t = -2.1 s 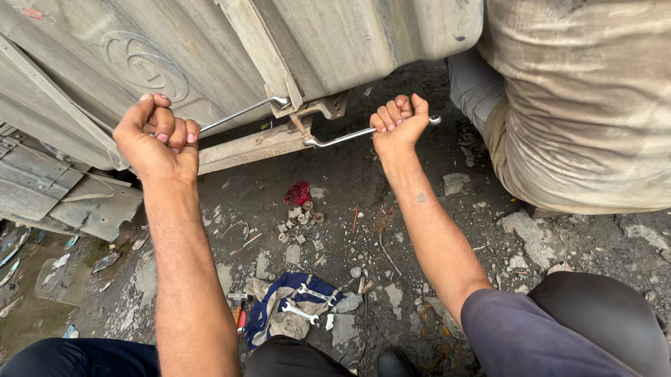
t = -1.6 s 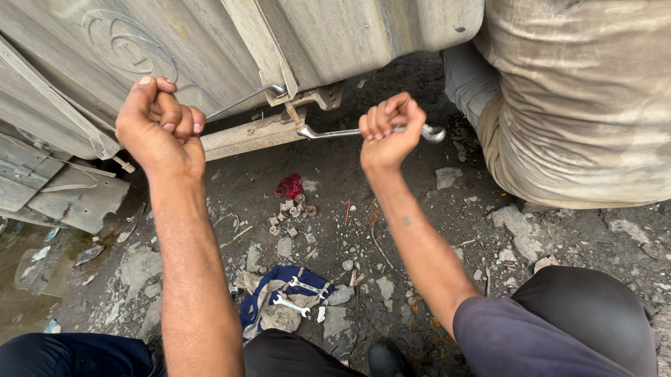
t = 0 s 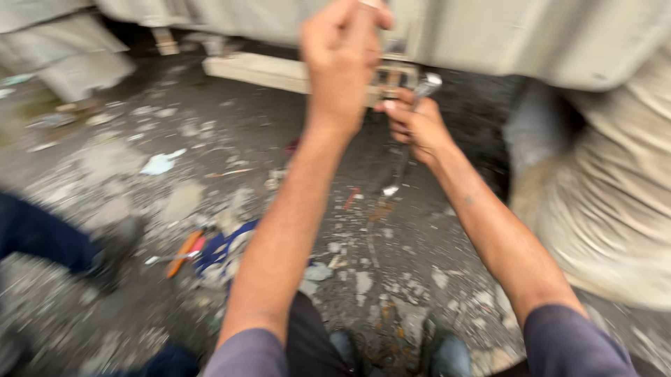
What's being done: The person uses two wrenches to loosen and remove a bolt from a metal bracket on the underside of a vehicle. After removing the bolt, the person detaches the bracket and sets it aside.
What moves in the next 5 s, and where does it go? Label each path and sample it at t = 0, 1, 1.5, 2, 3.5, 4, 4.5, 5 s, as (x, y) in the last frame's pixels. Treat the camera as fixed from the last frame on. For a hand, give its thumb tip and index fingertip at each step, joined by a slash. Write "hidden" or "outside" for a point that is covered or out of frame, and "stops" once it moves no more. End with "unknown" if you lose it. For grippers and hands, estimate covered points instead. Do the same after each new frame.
straight-looking silver ring wrench: hidden hidden hidden (420, 38) (354, 162) (378, 241) (391, 285) (408, 285)
offset silver ring wrench: (411, 136) (420, 142) (419, 143) (414, 129) hidden hidden (413, 155) (416, 139)
right hand: (388, 106)/(383, 95) (399, 95)/(397, 95) (392, 98)/(391, 106) (388, 97)/(382, 92) unknown

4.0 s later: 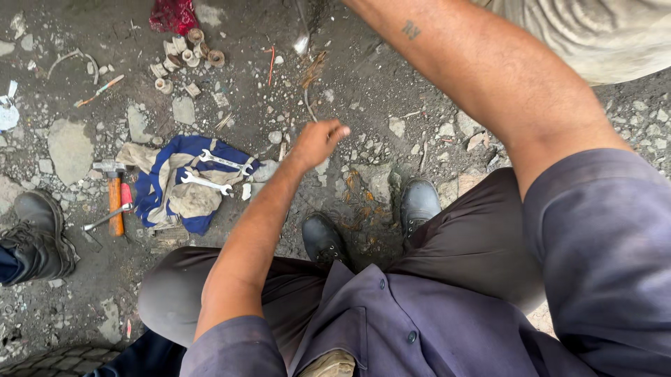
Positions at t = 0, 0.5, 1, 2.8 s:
straight-looking silver ring wrench: (300, 137) (332, 165) (351, 180) (351, 180)
left hand: (348, 131)/(339, 136) (360, 157)/(356, 149) outside outside

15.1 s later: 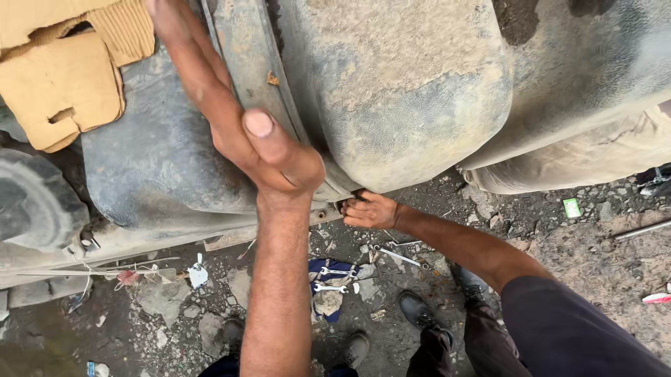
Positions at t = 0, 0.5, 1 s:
long grey metal strap bracket: (264, 89) (297, 144) (310, 149)
left hand: (256, 108)/(193, 23) (320, 264)/(282, 247) (324, 214)/(296, 211)
right hand: (351, 212)/(352, 217) (346, 206)/(350, 208) (331, 205)/(332, 204)

